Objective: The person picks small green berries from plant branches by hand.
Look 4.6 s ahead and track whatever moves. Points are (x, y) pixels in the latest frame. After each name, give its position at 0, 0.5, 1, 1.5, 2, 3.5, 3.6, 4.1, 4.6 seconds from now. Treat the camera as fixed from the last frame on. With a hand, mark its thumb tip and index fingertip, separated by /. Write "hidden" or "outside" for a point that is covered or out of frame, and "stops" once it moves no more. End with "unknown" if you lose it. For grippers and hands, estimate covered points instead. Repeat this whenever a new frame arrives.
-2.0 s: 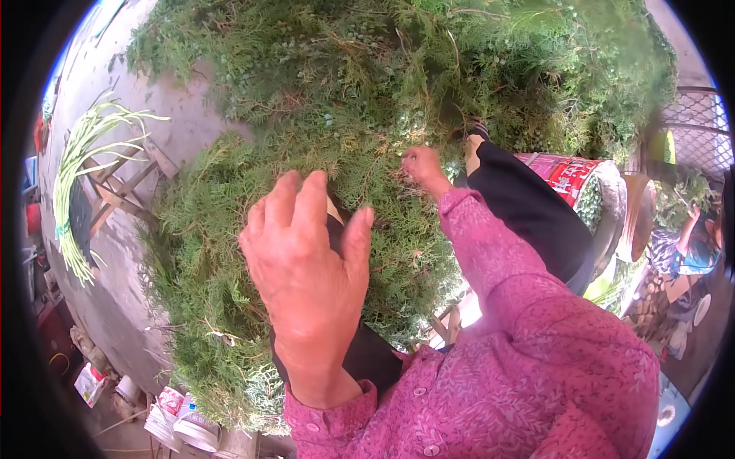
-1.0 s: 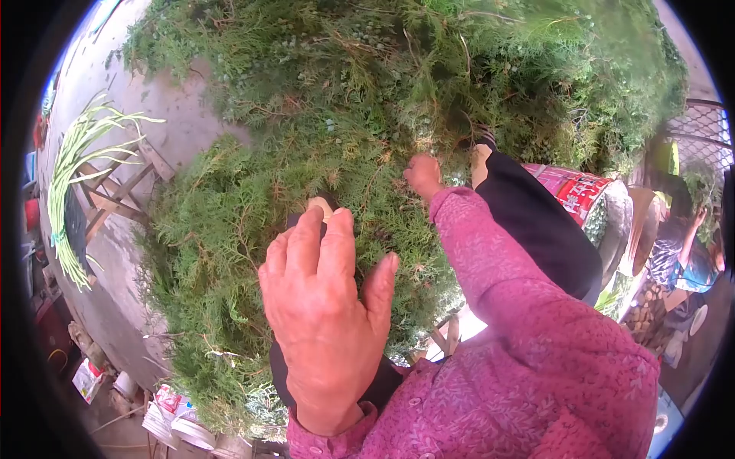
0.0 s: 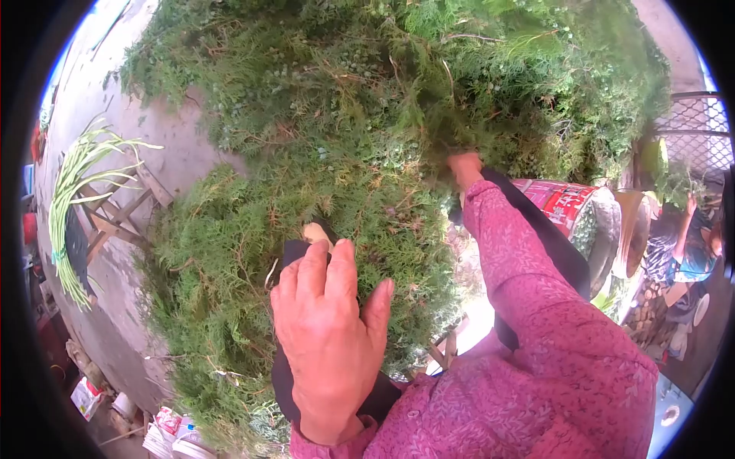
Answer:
leafy cypress sprig with green berries: (446, 135) (449, 204) outside outside outside outside outside outside outside
left hand: (374, 287)/(343, 247) (439, 310)/(408, 270) (474, 454)/(475, 446) outside outside outside outside outside outside
right hand: (451, 161)/(460, 165) (434, 232)/(439, 236) outside outside outside outside outside outside (613, 281)/(622, 265)

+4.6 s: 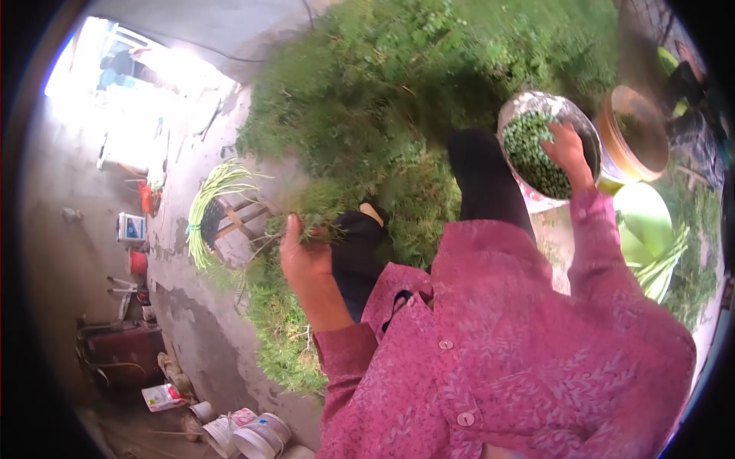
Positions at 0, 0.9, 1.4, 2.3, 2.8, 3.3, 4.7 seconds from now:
leafy cypress sprig with green berries: (310, 210) (320, 212) (335, 203) (314, 219) (294, 227) (311, 239) (267, 267)
left hand: (291, 218)/(290, 215) (309, 219)/(306, 212) (320, 214)/(317, 210) (287, 223)/(290, 220) (269, 230)/(274, 225) (299, 243)/(300, 244) (246, 274)/(257, 276)
right hand: (545, 135)/(550, 121) (343, 225)/(341, 223) (345, 213)/(342, 226) (339, 243)/(327, 234) (365, 264)/(370, 273) (346, 206)/(340, 196) (546, 121)/(549, 119)

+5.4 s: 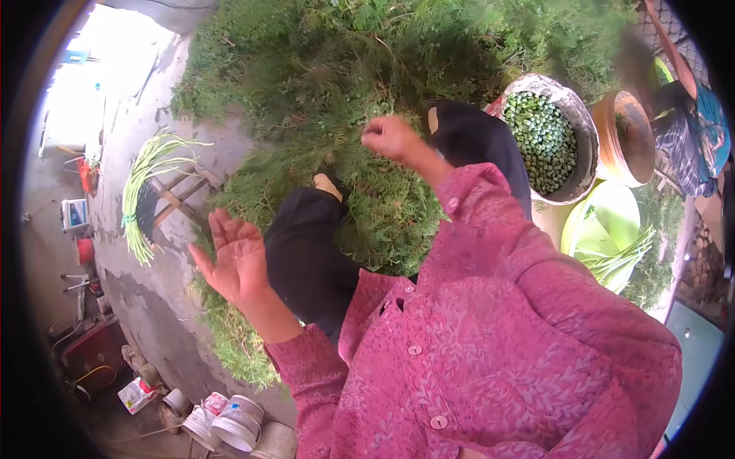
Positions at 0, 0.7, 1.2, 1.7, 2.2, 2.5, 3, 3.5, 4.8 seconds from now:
left hand: (189, 246)/(214, 214) (210, 105)/(223, 95) (199, 85)/(214, 73) (215, 69)/(226, 64) (224, 61)/(234, 57) (222, 63)/(233, 58) (202, 83)/(213, 75) (206, 77)/(218, 69) (220, 68)/(231, 60)
right hand: (365, 141)/(367, 138) (378, 198)/(384, 196) (374, 158)/(373, 160) (412, 159)/(417, 163) (401, 153)/(415, 155) (403, 153)/(411, 153) (375, 118)/(375, 122) (410, 144)/(421, 149) (425, 131)/(426, 133)

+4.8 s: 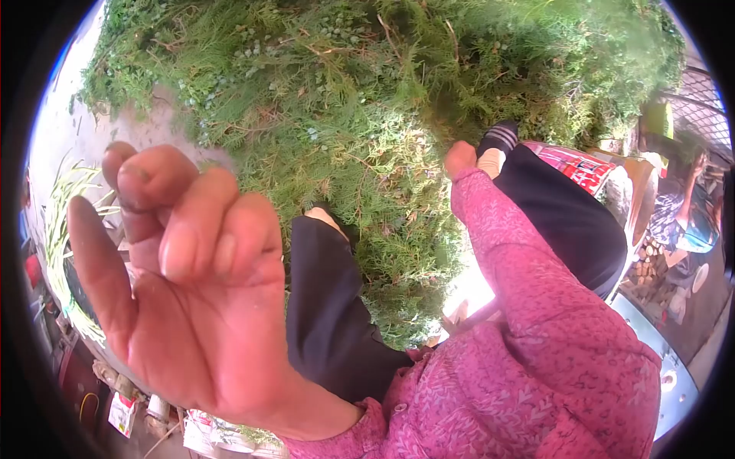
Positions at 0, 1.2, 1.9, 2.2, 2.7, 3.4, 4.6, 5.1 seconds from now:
small cluster of green berries: hidden hidden (469, 345) (493, 392) (494, 419) (495, 420) (514, 402) (518, 401)
left hand: (87, 220)/(115, 158) (97, 266)/(109, 234) (481, 366)/(445, 332) (503, 399)/(485, 384) (505, 423)/(491, 414) (494, 432)/(489, 420) unknown
right hand: (452, 151)/(452, 154) (422, 163)/(426, 167) (479, 345)/(472, 338) (503, 388)/(499, 387) (506, 416)/(499, 414) (490, 419)/(485, 418) (523, 401)/(518, 402) (524, 402)/(515, 402)

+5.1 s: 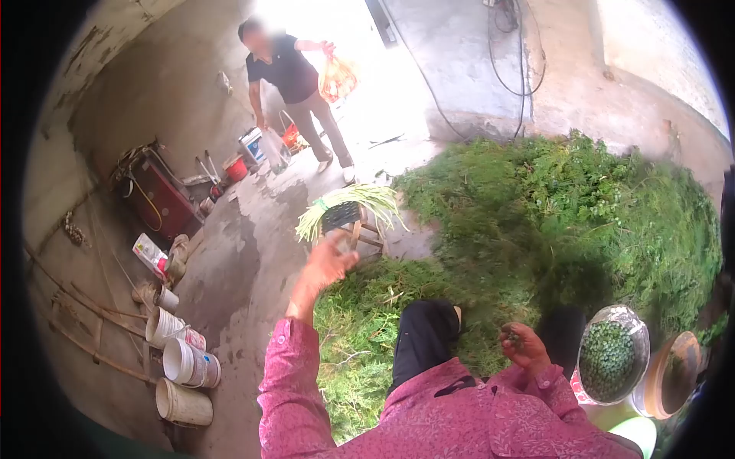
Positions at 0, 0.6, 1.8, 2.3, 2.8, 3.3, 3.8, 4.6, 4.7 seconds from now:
cypress branch with pale woody stem: hidden hidden hidden hidden hidden (528, 249) (534, 256) (513, 218) (514, 227)
small cluster of green berries: (511, 337) (556, 318) hidden hidden hidden hidden hidden hidden hidden
left hand: (355, 259)/(342, 232) (412, 289)/(424, 250) (581, 227)/(568, 132) (433, 217)/(423, 125) (428, 304)/(433, 286) (484, 286)/(484, 277) (485, 263)/(486, 252) (512, 244)/(508, 230) (515, 237)/(517, 231)
right hand: (515, 326)/(509, 327) (562, 306)/(558, 308) (592, 347)/(600, 339) (591, 340)/(599, 332) (590, 300)/(596, 294) (523, 255)/(532, 242) (543, 258)/(542, 258) (526, 219)/(523, 215) (527, 218)/(524, 214)

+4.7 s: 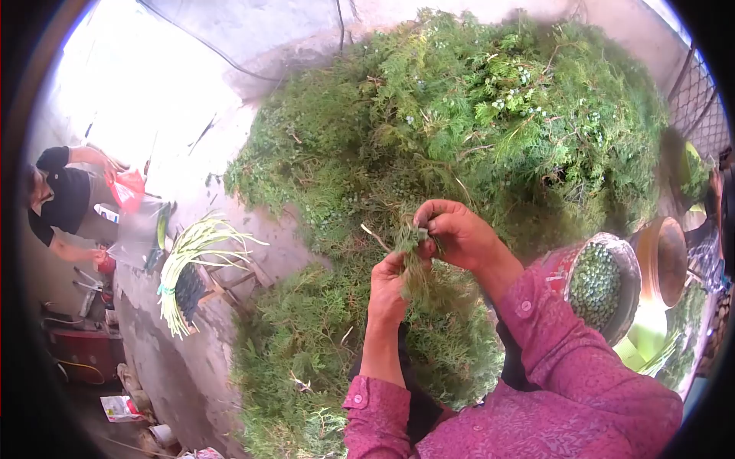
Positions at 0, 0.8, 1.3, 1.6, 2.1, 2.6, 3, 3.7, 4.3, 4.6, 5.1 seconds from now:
cypress branch with pale woody stem: (411, 250) (412, 242) (410, 250) (406, 245) (402, 247) (410, 246) (390, 236) (343, 300) (354, 304) (355, 289) (360, 273)
left hand: (421, 265)/(417, 244) (405, 261)/(410, 259) (407, 262)/(411, 262) (409, 257)/(415, 266) (406, 261)/(410, 268) (402, 259)/(404, 269) (385, 254)/(387, 269) (319, 259)/(331, 266) (300, 271)/(313, 273) (308, 266)/(323, 261) (343, 258)/(323, 253)
right hand: (432, 225)/(422, 221) (441, 206)/(435, 189) (445, 220)/(432, 192) (437, 217)/(434, 198) (431, 209)/(433, 202) (480, 160)/(475, 166) (408, 246)/(412, 237) (435, 211)/(425, 214) (395, 321)/(385, 300) (377, 304)/(375, 288) (379, 284)/(398, 290)

